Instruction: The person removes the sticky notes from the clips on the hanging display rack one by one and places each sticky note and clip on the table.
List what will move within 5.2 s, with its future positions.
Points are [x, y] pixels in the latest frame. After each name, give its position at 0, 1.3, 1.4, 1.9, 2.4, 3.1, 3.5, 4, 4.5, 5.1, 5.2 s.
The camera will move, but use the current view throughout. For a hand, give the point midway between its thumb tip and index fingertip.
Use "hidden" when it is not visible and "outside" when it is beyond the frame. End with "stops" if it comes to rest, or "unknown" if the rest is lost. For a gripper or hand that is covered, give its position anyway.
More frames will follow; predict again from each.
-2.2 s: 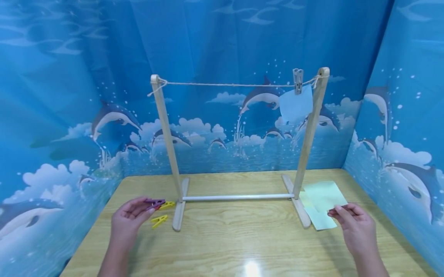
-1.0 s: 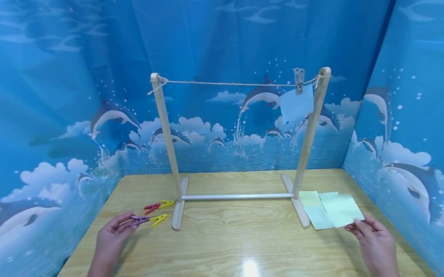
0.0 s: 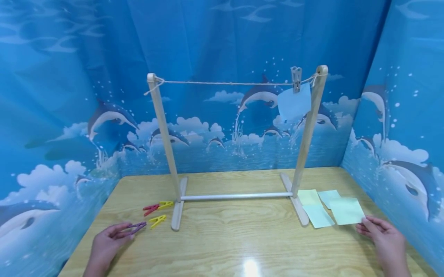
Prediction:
pale green sticky note: [347, 211] [339, 216] stops
left hand: [131, 232] [135, 231] [135, 231] [132, 228] [134, 222] [140, 215] [146, 212] [156, 209] [165, 205] [182, 203] [184, 202]
right hand: [360, 218] [358, 220] [358, 220] [360, 218] [359, 211] [351, 205] [348, 203] [342, 202] [334, 198] [327, 196] [327, 196]

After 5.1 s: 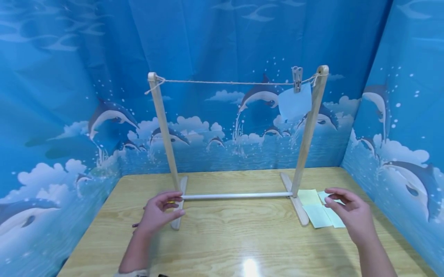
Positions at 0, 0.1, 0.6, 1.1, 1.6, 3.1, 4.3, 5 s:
left hand: [182, 202] [184, 201] [192, 199] [202, 192] [213, 184] [239, 152] [279, 105] [300, 77]
right hand: [327, 196] [327, 196] [322, 194] [320, 188] [320, 178] [303, 151] [297, 132] [294, 119]

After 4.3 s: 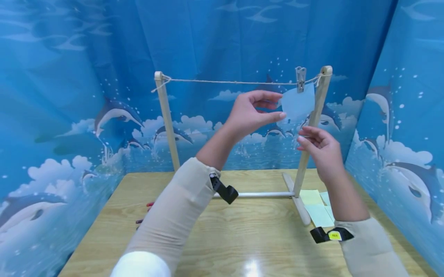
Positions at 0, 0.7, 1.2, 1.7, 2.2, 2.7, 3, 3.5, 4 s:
gray clothespin: [300, 79] [300, 79] [301, 76] [302, 77] [301, 78] [293, 83] [289, 79] [285, 88] [273, 107]
blue sticky note: [298, 102] [298, 102] [298, 104] [299, 106] [301, 106] [296, 110] [295, 112] [295, 118] [294, 126]
left hand: [283, 104] [304, 77] [302, 72] [309, 72] [304, 77] [289, 75] [284, 73] [278, 82] [267, 101]
right hand: [300, 131] [297, 118] [298, 115] [298, 117] [297, 117] [298, 122] [299, 124] [299, 131] [300, 136]

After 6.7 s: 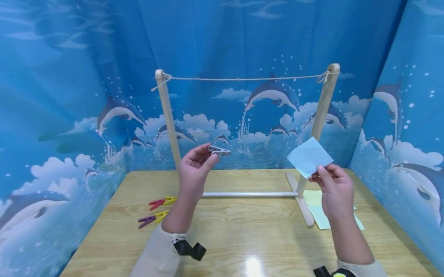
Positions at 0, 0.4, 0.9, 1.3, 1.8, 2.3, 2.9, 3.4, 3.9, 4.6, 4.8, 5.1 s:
gray clothespin: [219, 151] [207, 156] [190, 163] [176, 169] [165, 178] [151, 192] [141, 204] [133, 212] [133, 217] stops
blue sticky note: [310, 158] [318, 161] [331, 167] [341, 171] [350, 179] [365, 194] [378, 205] [388, 210] [381, 211] [375, 214] stops
left hand: [213, 150] [201, 156] [183, 162] [168, 167] [156, 175] [144, 190] [134, 206] [127, 214] [129, 220] stops
right hand: [320, 168] [327, 171] [341, 177] [350, 182] [361, 189] [375, 205] [384, 217] [396, 223] [389, 222] [385, 223] [382, 224] [383, 228]

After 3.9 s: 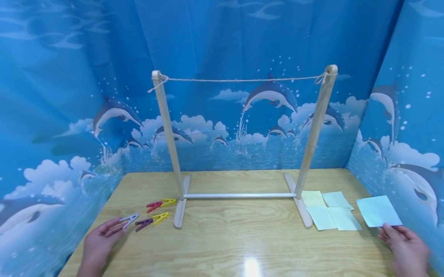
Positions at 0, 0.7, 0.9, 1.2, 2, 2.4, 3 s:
blue sticky note: [379, 212] [373, 215] [371, 214] [370, 215] [370, 216] [367, 219] [367, 219]
right hand: [387, 222] [382, 223] [380, 224] [380, 229] stops

